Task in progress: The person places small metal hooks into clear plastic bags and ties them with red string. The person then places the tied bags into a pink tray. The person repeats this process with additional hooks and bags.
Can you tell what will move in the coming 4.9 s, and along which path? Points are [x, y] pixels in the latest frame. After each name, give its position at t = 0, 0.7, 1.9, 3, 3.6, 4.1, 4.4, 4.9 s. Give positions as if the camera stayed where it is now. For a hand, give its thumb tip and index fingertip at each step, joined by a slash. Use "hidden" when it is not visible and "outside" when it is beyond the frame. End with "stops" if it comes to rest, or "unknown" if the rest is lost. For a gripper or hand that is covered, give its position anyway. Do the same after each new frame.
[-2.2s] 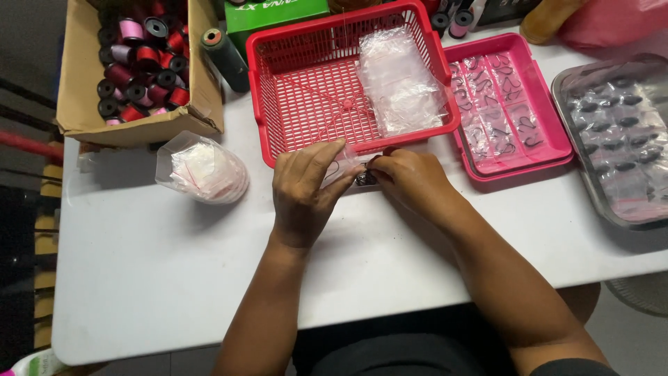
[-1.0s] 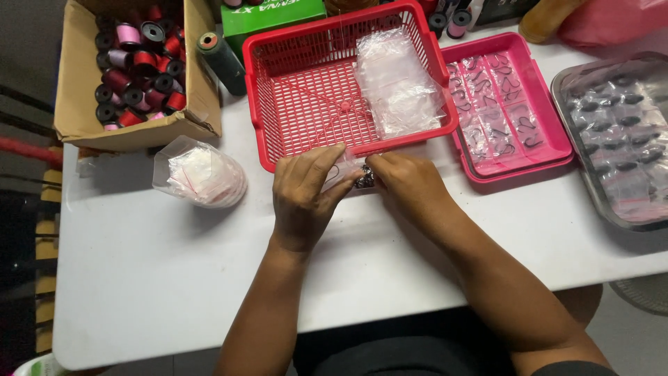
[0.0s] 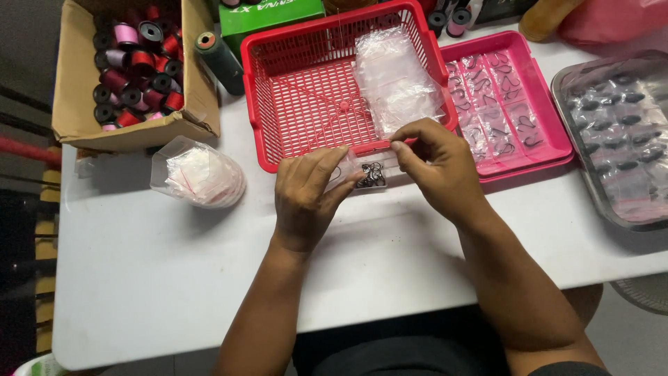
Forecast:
small clear zip bag with hooks: [342, 171] [361, 175] [355, 174] [367, 160] [365, 165] [357, 167] [355, 167] [351, 171]
small dark metal hook: [392, 143] [371, 165] hidden hidden hidden hidden hidden hidden
left hand: [362, 177]/[347, 149] [376, 187]/[365, 159] [372, 183]/[360, 156] [368, 174]/[366, 166] [371, 175]/[372, 164] [367, 174]/[369, 164] [365, 176]/[368, 162] [362, 179]/[364, 171]
right hand: [398, 145]/[392, 142] [376, 168]/[376, 168] [364, 185]/[357, 180] [371, 164]/[372, 145] [370, 164]/[367, 155] [363, 172]/[359, 168] stops

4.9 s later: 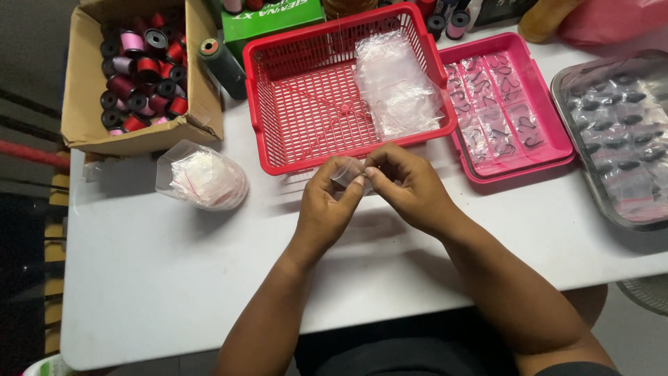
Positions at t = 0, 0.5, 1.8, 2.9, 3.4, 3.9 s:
small clear zip bag with hooks: [351, 172] [355, 170] [361, 166] [362, 168] stops
left hand: [362, 180]/[364, 172] [358, 169]/[362, 159] [356, 168]/[358, 158] [361, 169]/[367, 161] stops
right hand: [368, 173]/[364, 170] [372, 169]/[371, 166] [368, 167]/[367, 158] [369, 169]/[369, 160] [368, 168]/[368, 163] [377, 165]/[374, 160]

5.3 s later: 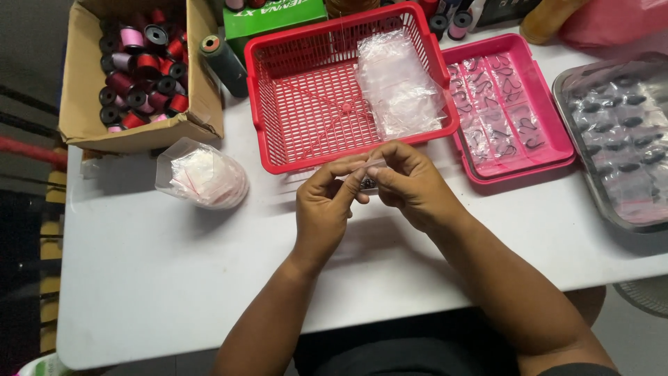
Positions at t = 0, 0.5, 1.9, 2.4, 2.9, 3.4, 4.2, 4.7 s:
right hand: [371, 170]/[372, 159] [373, 171]/[373, 163] [379, 163]/[368, 163] [371, 169]/[365, 163] [377, 169]/[372, 166] [383, 160]/[377, 157] stops

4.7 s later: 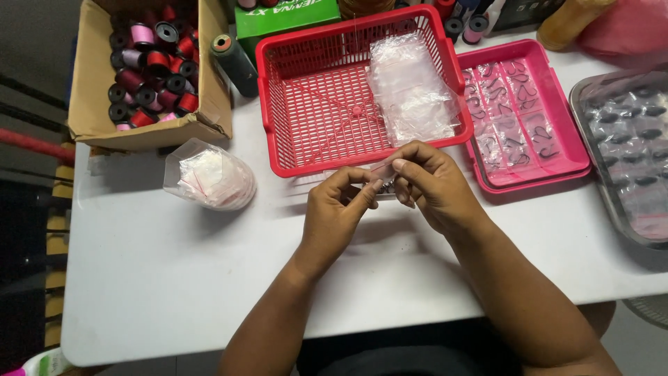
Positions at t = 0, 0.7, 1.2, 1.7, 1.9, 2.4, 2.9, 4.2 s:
small clear zip bag with hooks: [384, 171] [377, 174] [378, 178] [371, 170] [369, 165] [360, 176] [379, 180] [640, 80]
left hand: [380, 182]/[380, 178] [378, 178]/[378, 169] [374, 179]/[374, 178] [358, 167]/[357, 163] [369, 179]/[369, 164] [362, 177]/[346, 147] [375, 180]/[370, 180] [440, 225]/[440, 217]
right hand: [395, 162]/[388, 161] [388, 172]/[384, 167] [386, 179]/[382, 178] [392, 169]/[385, 156] [377, 181]/[371, 168] [380, 179]/[372, 179] [391, 176]/[388, 175] outside

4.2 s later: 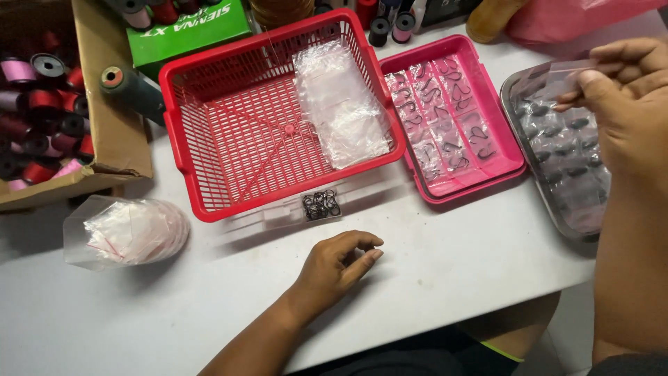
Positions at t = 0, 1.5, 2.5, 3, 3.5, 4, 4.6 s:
small clear zip bag with hooks: [558, 81] [412, 117] stops
left hand: [378, 256]/[379, 245] [378, 251]/[378, 242] [377, 253]/[377, 244] [379, 256]/[378, 246] [371, 257]/[374, 254] [107, 289]/[125, 266] [113, 232]/[98, 224]
right hand: [586, 66]/[599, 53] [421, 118]/[424, 117] [419, 126]/[419, 112] [449, 126]/[446, 120] [391, 246]/[388, 244] [371, 260]/[372, 262] [377, 258]/[376, 262]

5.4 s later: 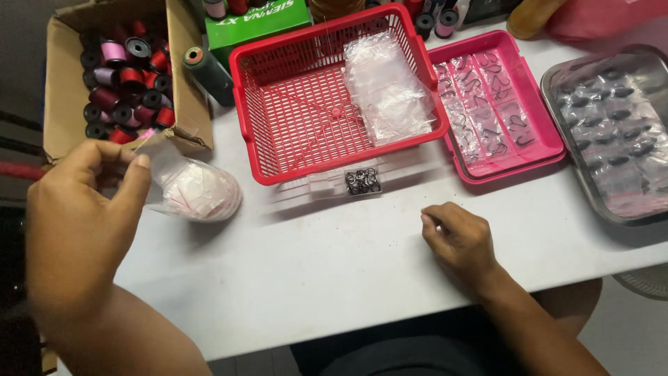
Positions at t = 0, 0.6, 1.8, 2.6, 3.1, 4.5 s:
small clear zip bag with red strip: [157, 167] [350, 144] [361, 167] [366, 175] [365, 178] [372, 165]
left hand: [146, 163]/[143, 170] [344, 155]/[337, 141] [342, 176]/[324, 155] [358, 178]/[352, 176] [352, 177]/[348, 177] [323, 171]/[330, 169]
right hand: [425, 218]/[423, 218] [373, 142]/[371, 140] [385, 143]/[379, 160] [369, 168]/[379, 161] [371, 173]/[380, 197] [374, 180]/[358, 174]

